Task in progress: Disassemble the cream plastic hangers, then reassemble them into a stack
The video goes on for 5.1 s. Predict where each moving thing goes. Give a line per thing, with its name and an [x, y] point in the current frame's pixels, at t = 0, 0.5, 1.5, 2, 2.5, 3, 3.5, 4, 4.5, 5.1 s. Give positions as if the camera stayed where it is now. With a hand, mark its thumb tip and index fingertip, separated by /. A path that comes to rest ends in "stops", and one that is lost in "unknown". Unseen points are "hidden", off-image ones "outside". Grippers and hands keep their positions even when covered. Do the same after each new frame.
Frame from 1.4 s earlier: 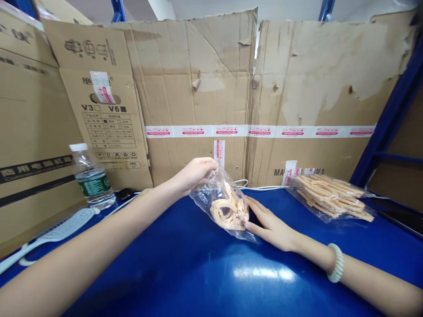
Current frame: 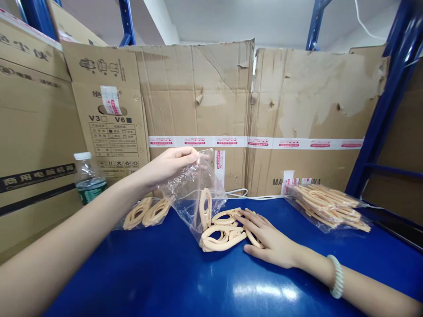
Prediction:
clear plastic bag: [190, 192] [188, 190] [185, 188] [154, 205] stops
cream folding hanger: [254, 229] [255, 230] [252, 234] [251, 234] [253, 233] [255, 233] [233, 237] [227, 237] [213, 242] [213, 291]
cream folding hanger: [226, 217] [226, 217] [226, 217] [226, 218] [232, 200] stops
small cream hanger end piece: hidden hidden hidden hidden hidden hidden hidden hidden [256, 212] [259, 243]
right hand: [243, 250]/[234, 215] [243, 251]/[234, 219] [243, 251]/[234, 220] [246, 245]/[236, 216] [259, 225]/[244, 201] [272, 227]/[248, 223] [249, 237]/[241, 225] [243, 247]/[239, 241] [246, 232]/[249, 231] [239, 256]/[238, 255]

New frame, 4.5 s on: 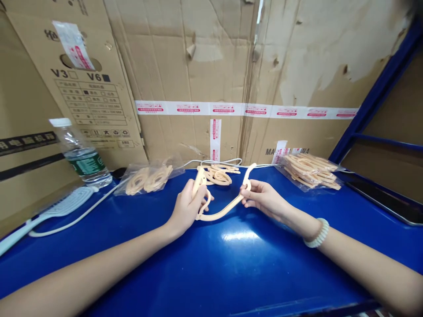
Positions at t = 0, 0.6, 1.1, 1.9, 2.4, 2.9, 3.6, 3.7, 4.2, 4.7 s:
cream folding hanger: [210, 201] [211, 234] [211, 237] [200, 217] [209, 213] [211, 210] [217, 209] [217, 209] [216, 206] [210, 202]
small cream hanger end piece: [249, 175] [249, 198] [251, 207] [260, 172] [253, 196] [255, 193] stops
curved cream hanger arm: [225, 210] hidden hidden hidden [219, 208] [223, 199] [246, 199] [246, 199] [247, 195] [254, 188]
left hand: [208, 187]/[204, 193] [231, 213]/[224, 212] [226, 212]/[224, 227] [221, 197]/[223, 201] [208, 193]/[215, 183] [201, 182]/[217, 186] [221, 195]/[221, 203] [220, 194]/[222, 203] [220, 193]/[220, 202] [213, 186]/[214, 197]
right hand: [240, 191]/[242, 192] [232, 209]/[232, 209] [239, 211]/[230, 216] [253, 184]/[246, 179] [256, 193]/[249, 180] [228, 231]/[219, 231] [233, 212]/[236, 220] [233, 212]/[237, 221] [236, 210]/[239, 221] [243, 201]/[239, 207]

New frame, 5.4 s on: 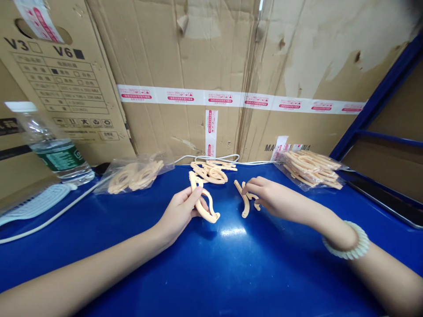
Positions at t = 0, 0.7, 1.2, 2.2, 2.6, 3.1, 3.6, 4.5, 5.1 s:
cream folding hanger: [202, 203] [202, 204] [202, 204] [206, 210] [208, 210] [208, 211] [208, 210] [205, 212] [204, 219]
cream hanger hook: [210, 202] [209, 204] [210, 204] [214, 213] [215, 213] [216, 213] [216, 213] [233, 227] [227, 242]
left hand: [206, 185]/[206, 198] [204, 186]/[207, 197] [206, 187]/[209, 196] [212, 193]/[215, 198] [216, 196]/[220, 195] [217, 195]/[221, 193] [216, 196]/[220, 192] [214, 197]/[213, 198] [217, 203]/[218, 187]
right hand: [259, 200]/[244, 200] [242, 215]/[240, 206] [240, 201]/[240, 200] [237, 208]/[225, 203] [233, 224]/[212, 220] [233, 226]/[212, 221] [232, 228]/[212, 220] [232, 219]/[217, 196] [229, 216]/[218, 198]

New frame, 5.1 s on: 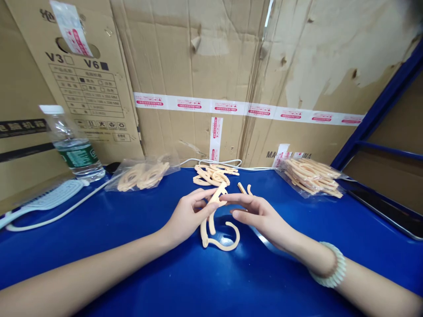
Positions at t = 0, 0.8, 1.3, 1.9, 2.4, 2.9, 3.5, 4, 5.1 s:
cream folding hanger: [208, 217] [220, 212] [221, 220] [220, 222] [221, 222] [202, 221] [192, 214] [202, 222] [209, 220]
small cream hanger end piece: [214, 211] [252, 233] [251, 240] [250, 242] [245, 241] [246, 193] [259, 199] stops
cream hanger hook: [229, 240] hidden hidden hidden hidden [198, 240] [206, 208] [215, 210] [234, 207]
left hand: [220, 203]/[222, 189] [211, 216]/[222, 210] [211, 224]/[212, 228] [208, 226]/[213, 228] [203, 226]/[212, 228] [215, 206]/[216, 215] [190, 194]/[190, 188] [200, 201]/[198, 195] [223, 231]/[221, 235]
right hand: [231, 215]/[222, 198] [229, 214]/[227, 221] [225, 221]/[225, 234] [223, 224]/[225, 235] [222, 224]/[229, 237] [243, 194]/[243, 205] [270, 195]/[255, 196] [224, 252]/[214, 230] [223, 241]/[226, 231]

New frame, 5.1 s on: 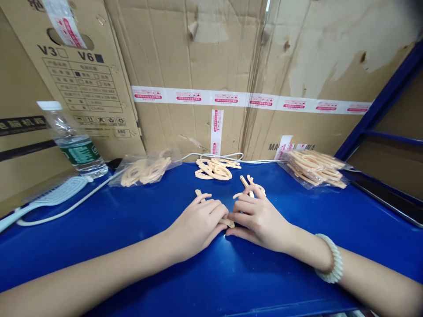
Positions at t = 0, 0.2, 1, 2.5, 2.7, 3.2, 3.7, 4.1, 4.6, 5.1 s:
cream folding hanger: [213, 212] [210, 212] [196, 198] [204, 187] [204, 186] [204, 185] [205, 187] [205, 198] stops
cream hanger hook: [237, 199] [236, 199] [239, 203] [229, 194] stops
left hand: [227, 222]/[224, 226] [227, 223]/[222, 227] [227, 221]/[222, 229] [215, 208]/[214, 210] [215, 207]/[215, 210] [215, 207]/[217, 209] [217, 209]/[220, 210] [229, 234]/[225, 242] [229, 234]/[225, 241] [229, 234]/[227, 240]
right hand: [227, 231]/[230, 222] [227, 231]/[227, 221] [230, 217]/[230, 213] [258, 196]/[248, 186] [263, 202]/[254, 195] [260, 201]/[250, 194] [242, 209]/[228, 203] [259, 176]/[247, 171] [268, 193]/[260, 188] [261, 195]/[253, 193]

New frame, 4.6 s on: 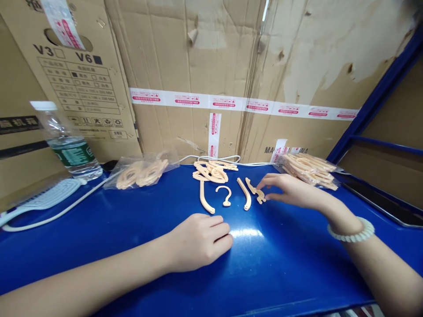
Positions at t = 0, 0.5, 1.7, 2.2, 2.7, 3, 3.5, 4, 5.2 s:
cream folding hanger: [216, 174] [216, 174] [210, 168] [221, 175] [221, 202] [219, 202] [218, 212] [218, 218] [203, 237]
left hand: [227, 236]/[223, 243] [227, 235]/[225, 242] [220, 239]/[225, 241] [217, 207]/[218, 207] [211, 197]/[212, 214] [201, 188]/[200, 208] [205, 194]/[198, 213] [222, 211]/[222, 215] [230, 218]/[228, 224]
right hand: [265, 195]/[257, 190] [258, 197]/[250, 195] [218, 171]/[208, 161] [228, 183]/[221, 181] [229, 204]/[229, 208] [237, 198]/[235, 202] [241, 189]/[243, 198] [239, 195]/[241, 197] [231, 216]/[230, 218]

